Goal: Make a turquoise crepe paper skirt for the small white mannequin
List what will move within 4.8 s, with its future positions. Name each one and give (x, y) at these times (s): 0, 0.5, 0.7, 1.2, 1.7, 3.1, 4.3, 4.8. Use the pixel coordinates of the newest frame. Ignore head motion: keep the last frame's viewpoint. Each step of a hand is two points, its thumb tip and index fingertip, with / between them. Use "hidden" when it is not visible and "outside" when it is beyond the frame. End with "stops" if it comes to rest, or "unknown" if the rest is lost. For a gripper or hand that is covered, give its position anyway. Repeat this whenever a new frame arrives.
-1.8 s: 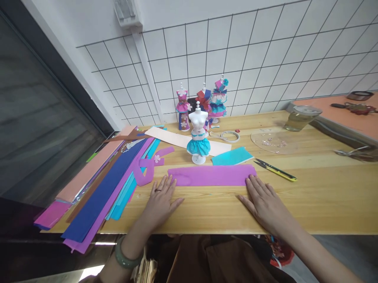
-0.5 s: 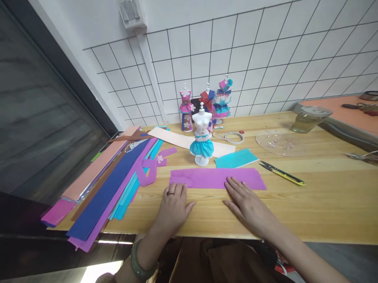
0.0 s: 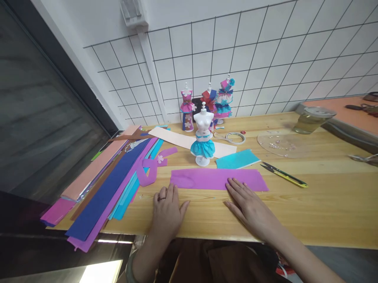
left hand: (186, 200)/(177, 187) (183, 199)/(177, 189) (182, 199)/(179, 190) (180, 198)/(176, 191) (197, 200)/(189, 182) (194, 202)/(189, 183) stops

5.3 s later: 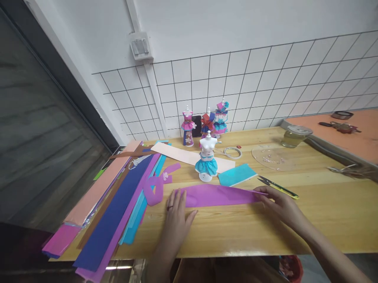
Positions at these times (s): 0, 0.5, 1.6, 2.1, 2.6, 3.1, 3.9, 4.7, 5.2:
wide purple crepe paper strip: (219, 196) (236, 200) (238, 180) (251, 176) (249, 164) (241, 161) (242, 162) (246, 163) (246, 163)
black and yellow scissors: (278, 188) (278, 188) (270, 185) (295, 201) (279, 208) (282, 205) (277, 200) (280, 199) (280, 199)
left hand: (193, 211)/(186, 192) (213, 201)/(210, 185) (245, 185)/(243, 181) (257, 170)/(251, 165) (250, 158)/(242, 150) (243, 158)/(235, 150) (244, 158)/(236, 149) (250, 161)/(242, 151) (253, 167)/(243, 152)
right hand: (257, 195)/(253, 193) (277, 194)/(268, 182) (283, 197)/(274, 193) (295, 190)/(291, 200) (278, 193)/(270, 208) (282, 190)/(274, 205) (277, 186)/(268, 198) (279, 186)/(270, 197) (281, 185)/(272, 198)

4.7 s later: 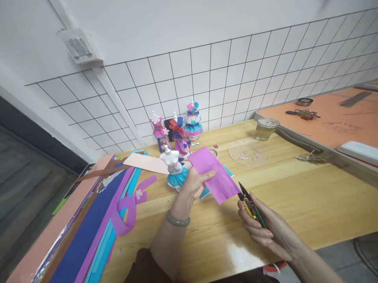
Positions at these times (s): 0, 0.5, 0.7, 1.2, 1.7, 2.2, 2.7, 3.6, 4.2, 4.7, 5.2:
wide purple crepe paper strip: (214, 175) (214, 174) (212, 174) (212, 174) (214, 176) (213, 176) (211, 182) (212, 185) stops
black and yellow scissors: (252, 207) (252, 207) (251, 207) (250, 208) (248, 209) (246, 208) (245, 213) (246, 215) (242, 213) (240, 211) (240, 210)
left hand: (216, 172)/(211, 158) (221, 178)/(212, 160) (220, 177)/(212, 161) (220, 180)/(212, 164) (222, 183)/(214, 162) (222, 183)/(214, 163) (220, 190)/(213, 171) (222, 194)/(213, 175) (219, 194)/(211, 177) (218, 192)/(208, 175) (219, 193)/(208, 175)
right hand: (248, 196)/(240, 210) (249, 196)/(242, 211) (248, 195)/(242, 211) (244, 196)/(239, 212) (241, 195)/(240, 212) (240, 193)/(240, 216) (239, 201)/(238, 222) (240, 204)/(239, 222) (237, 204)/(236, 220) (237, 202)/(231, 216) (235, 199)/(232, 215)

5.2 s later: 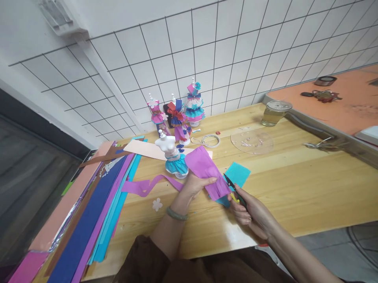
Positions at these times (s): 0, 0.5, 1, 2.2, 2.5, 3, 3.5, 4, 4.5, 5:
right hand: (233, 186)/(229, 200) (235, 186)/(230, 200) (234, 187)/(230, 200) (234, 187)/(245, 211) (234, 184)/(243, 208) (234, 184)/(237, 200) (234, 185)/(230, 190) (234, 186)/(232, 195) (234, 185)/(231, 192) (233, 184)/(228, 189)

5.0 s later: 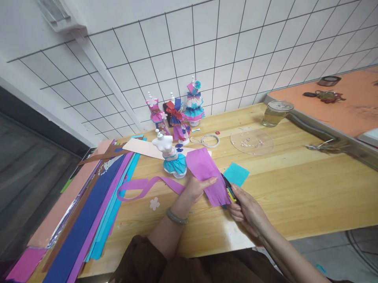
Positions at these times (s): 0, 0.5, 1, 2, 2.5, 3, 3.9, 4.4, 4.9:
wide purple crepe paper strip: (210, 174) (210, 176) (211, 176) (215, 182) (216, 185) stops
left hand: (217, 179)/(211, 167) (220, 182)/(216, 172) (221, 183)/(217, 172) (214, 177)/(206, 161) (217, 180)/(211, 165) (217, 180)/(210, 165) (220, 183)/(215, 166) (214, 176)/(212, 166) (215, 176)/(211, 166)
right hand: (231, 185)/(226, 190) (231, 185)/(228, 193) (231, 184)/(223, 183) (233, 188)/(224, 186) (234, 187)/(224, 183) (234, 187)/(224, 182) (236, 185)/(226, 180) (235, 187)/(226, 180) (235, 189)/(226, 186)

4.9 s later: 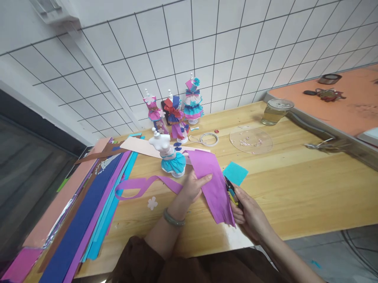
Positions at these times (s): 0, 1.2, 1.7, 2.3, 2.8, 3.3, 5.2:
wide purple crepe paper strip: (215, 186) (220, 194) (219, 193) (221, 195) (221, 196) (224, 199) (217, 199)
black and yellow scissors: (233, 195) (235, 194) (236, 194) (236, 192) (237, 193) (247, 204) hidden
left hand: (213, 176)/(209, 165) (218, 181)/(215, 170) (218, 180)/(214, 167) (221, 185)/(217, 168) (220, 184)/(215, 167) (225, 187)/(222, 174) (212, 175)/(207, 163)
right hand: (233, 189)/(224, 185) (233, 186)/(226, 182) (234, 186)/(227, 186) (234, 183)/(225, 179) (234, 185)/(226, 186) (234, 211)/(238, 213) unknown

